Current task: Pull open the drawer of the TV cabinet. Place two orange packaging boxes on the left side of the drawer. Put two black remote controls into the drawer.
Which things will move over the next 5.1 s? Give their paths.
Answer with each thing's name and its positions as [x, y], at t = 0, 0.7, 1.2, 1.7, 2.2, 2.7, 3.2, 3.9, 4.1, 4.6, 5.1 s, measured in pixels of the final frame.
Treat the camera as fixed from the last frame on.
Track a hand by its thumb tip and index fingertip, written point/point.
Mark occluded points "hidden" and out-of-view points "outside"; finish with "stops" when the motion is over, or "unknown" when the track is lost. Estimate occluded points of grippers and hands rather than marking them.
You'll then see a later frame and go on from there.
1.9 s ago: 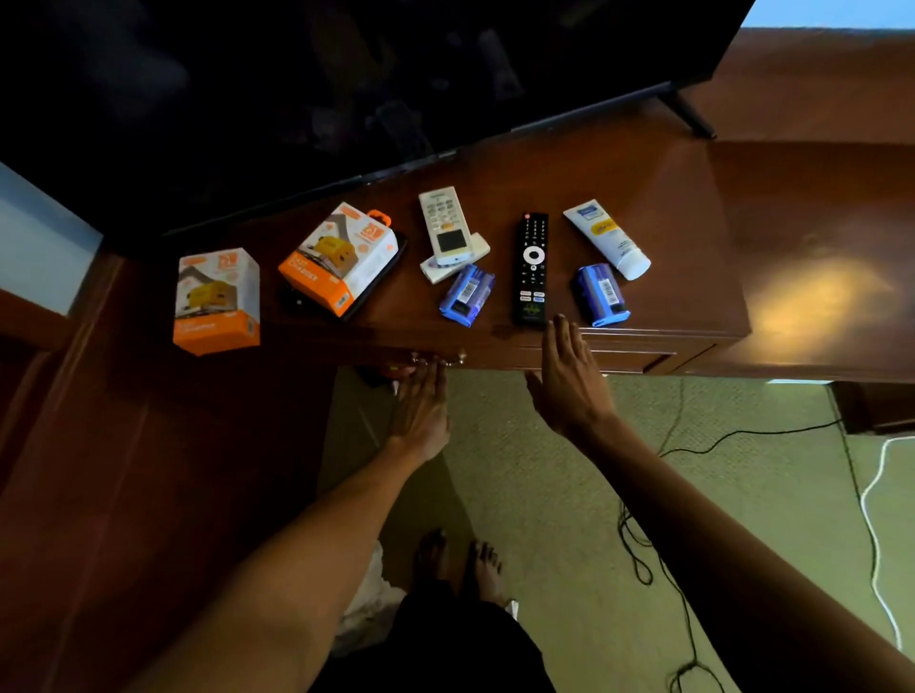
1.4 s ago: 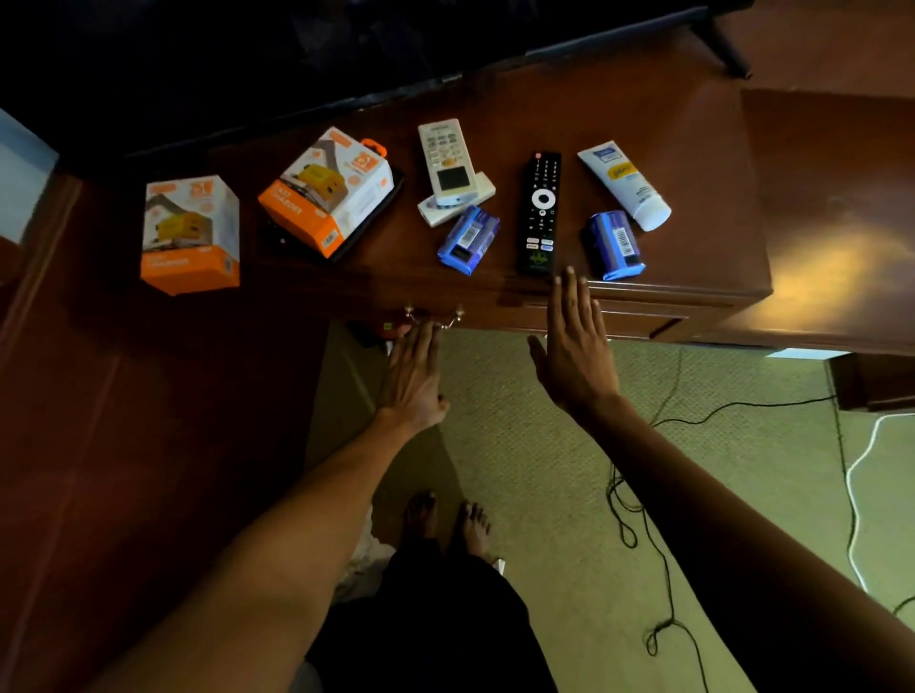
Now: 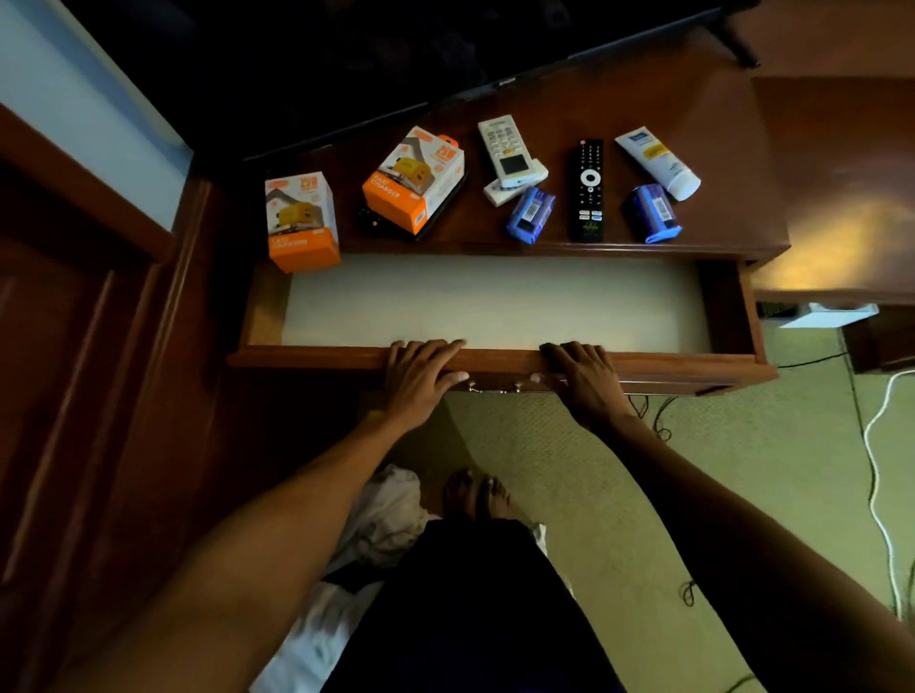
wooden drawer: [497, 321] [491, 345] stops
orange and white charger box: [302, 220] [302, 220] [299, 215] [306, 212] [280, 268] [316, 345] [313, 347] [268, 350] [268, 350] [279, 331] [279, 331]
orange and white charger box: [415, 179] [415, 179] [412, 176] [400, 172] [375, 223] [389, 339] [363, 351] [337, 355] stops
left hand: [465, 371]/[460, 341] [421, 357]/[416, 334] [295, 180]/[255, 175] [315, 214]/[276, 174] [286, 271]/[252, 216] [318, 350]/[301, 302] [314, 349]/[299, 306] [259, 325]/[238, 297] [262, 322]/[243, 295] [314, 229]/[304, 205] [390, 201]/[388, 149]
right hand: [537, 375]/[547, 349] [507, 341]/[518, 322] [399, 153]/[469, 133] [375, 180]/[447, 128] [373, 237]/[399, 163] [386, 351]/[405, 296] [353, 359]/[385, 316] [332, 367]/[357, 322] [330, 368]/[357, 322] [368, 277]/[389, 268] [413, 172]/[448, 152]

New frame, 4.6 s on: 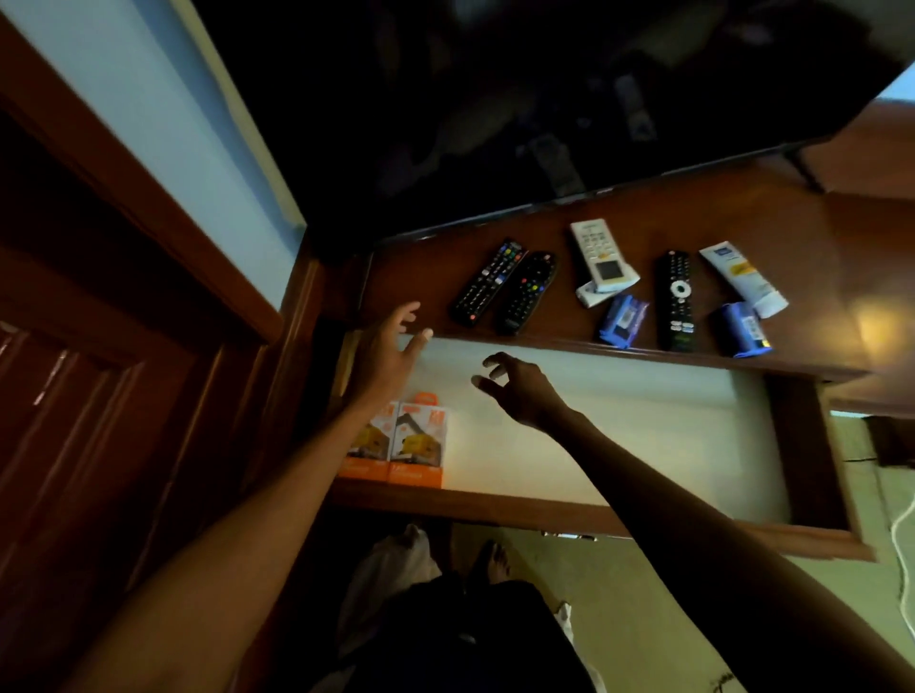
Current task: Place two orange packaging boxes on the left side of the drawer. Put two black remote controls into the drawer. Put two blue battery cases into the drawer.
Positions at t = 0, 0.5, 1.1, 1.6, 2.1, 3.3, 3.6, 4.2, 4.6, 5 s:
rectangular black remote: [489, 280] [494, 270] [466, 281] [471, 399] [496, 422] [460, 442] [461, 438] [467, 439] [484, 431] [484, 431]
rounded black remote: [526, 291] [525, 289] [518, 304] [535, 405] [552, 431] [488, 436] [492, 438] [496, 438] [521, 419] [521, 419]
left hand: [428, 331]/[416, 305] [489, 300]/[491, 251] [472, 302]/[469, 249] [488, 417]/[483, 347] [511, 432]/[503, 376] [467, 439]/[472, 389] [464, 433]/[473, 393] [486, 405]/[483, 375] [616, 328]/[610, 306] [651, 345]/[637, 306]
right hand: [472, 380]/[485, 367] [521, 279]/[550, 259] [502, 306]/[525, 260] [527, 423]/[533, 353] [540, 434]/[551, 388] [495, 466]/[499, 398] [499, 470]/[506, 404] [506, 456]/[514, 413] [661, 365]/[669, 360] [749, 345]/[759, 310]

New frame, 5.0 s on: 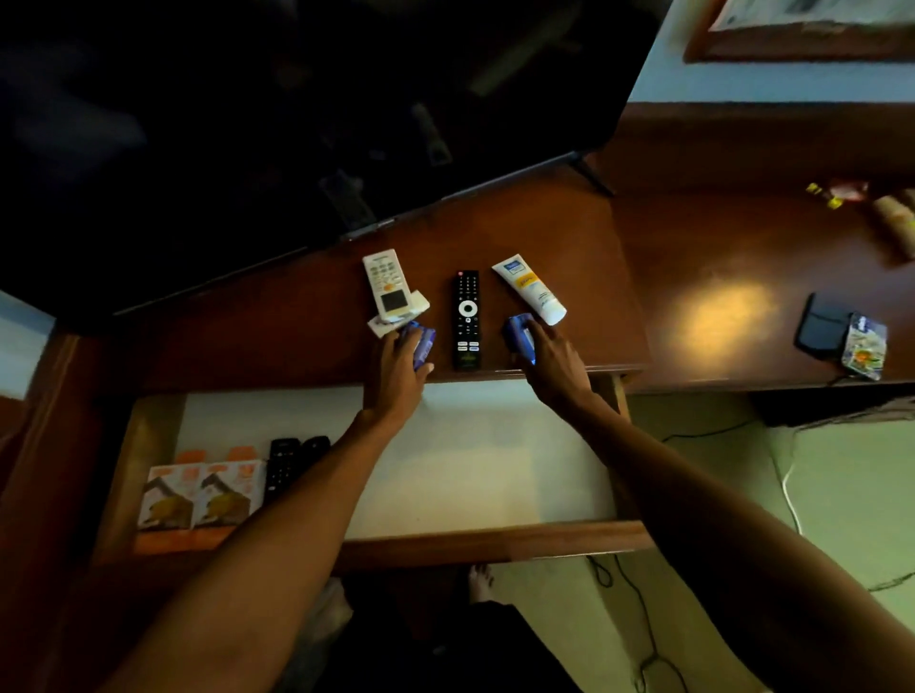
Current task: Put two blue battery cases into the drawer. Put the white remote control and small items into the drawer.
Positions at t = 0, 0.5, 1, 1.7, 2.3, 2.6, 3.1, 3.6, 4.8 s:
blue battery pack: [419, 346] [400, 390] [354, 464] [348, 494] [337, 512] stops
blue battery pack: [522, 339] [494, 358] [409, 453] [379, 495] [365, 510] stops
white remote with display: [387, 284] [387, 284] [387, 284] [387, 284] [387, 284] [387, 284] [387, 277] [314, 299] [389, 463]
small white remote: [399, 316] [399, 316] [399, 316] [399, 316] [399, 316] [399, 316] [399, 316] [394, 318] [452, 475]
left hand: [431, 369]/[416, 332] [405, 413]/[398, 358] [363, 486]/[352, 445] [339, 504]/[345, 463] [332, 518]/[336, 485] [340, 401]/[338, 391] [424, 300]/[365, 268] [330, 332]/[293, 300] [386, 435]/[382, 427]
right hand: [522, 356]/[530, 321] [481, 379]/[491, 339] [404, 478]/[410, 429] [381, 513]/[388, 473] [370, 517]/[376, 485] [387, 443]/[399, 430] [440, 321]/[445, 311] [401, 336]/[386, 292] [422, 470]/[450, 450]

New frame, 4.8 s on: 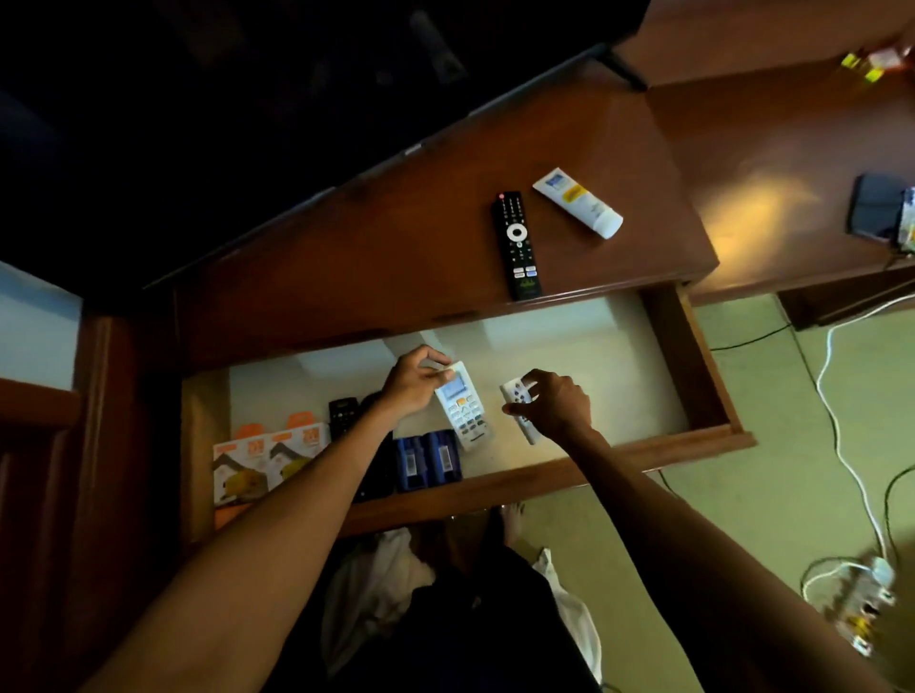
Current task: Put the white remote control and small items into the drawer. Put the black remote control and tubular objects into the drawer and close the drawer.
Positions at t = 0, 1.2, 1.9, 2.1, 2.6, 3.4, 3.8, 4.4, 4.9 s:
white remote with display: [462, 404] [471, 431] stops
small white remote: [522, 409] [503, 438] stops
black remote with white ring: [518, 244] [518, 244] [519, 244] [515, 250] [519, 306] [532, 391] [518, 409] stops
white cream tube: [579, 203] [579, 203] [575, 189] [566, 193] [574, 250] [577, 375] [562, 388] [552, 409] [548, 405]
left hand: [453, 376]/[449, 368] [465, 383]/[473, 374] [550, 205]/[514, 168] [544, 219]/[520, 174] [544, 279]/[526, 232] [550, 368]/[532, 330] [536, 386]/[513, 351] [515, 385]/[501, 350] [465, 496]/[446, 445]
right hand: [497, 406]/[519, 383] [512, 424]/[519, 401] [585, 203]/[596, 155] [577, 215]/[580, 173] [582, 278]/[586, 239] [581, 399]/[583, 356] [563, 408]/[567, 368] [552, 427]/[553, 379] [542, 498]/[538, 441]

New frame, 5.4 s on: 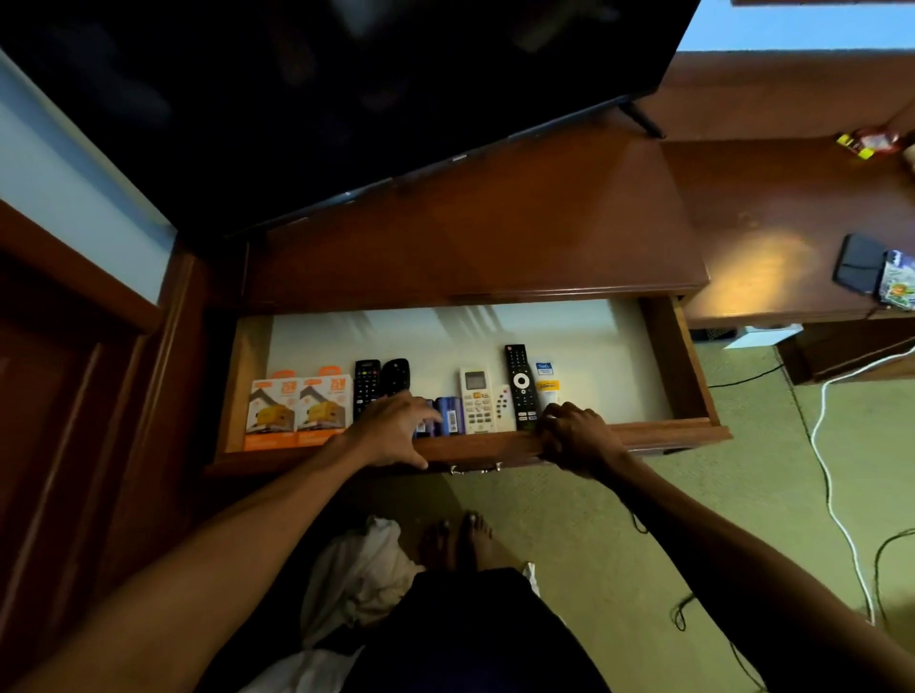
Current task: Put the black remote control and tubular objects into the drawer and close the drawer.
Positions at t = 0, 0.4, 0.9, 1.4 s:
wooden drawer: [465, 383] [462, 357] [461, 319] [463, 310]
left hand: [432, 465]/[441, 416] [425, 398]/[431, 357] [421, 325]/[414, 256] [418, 306]/[419, 257]
right hand: [539, 453]/[535, 429] [530, 401]/[525, 347] [526, 321]/[527, 262] [527, 305]/[524, 262]

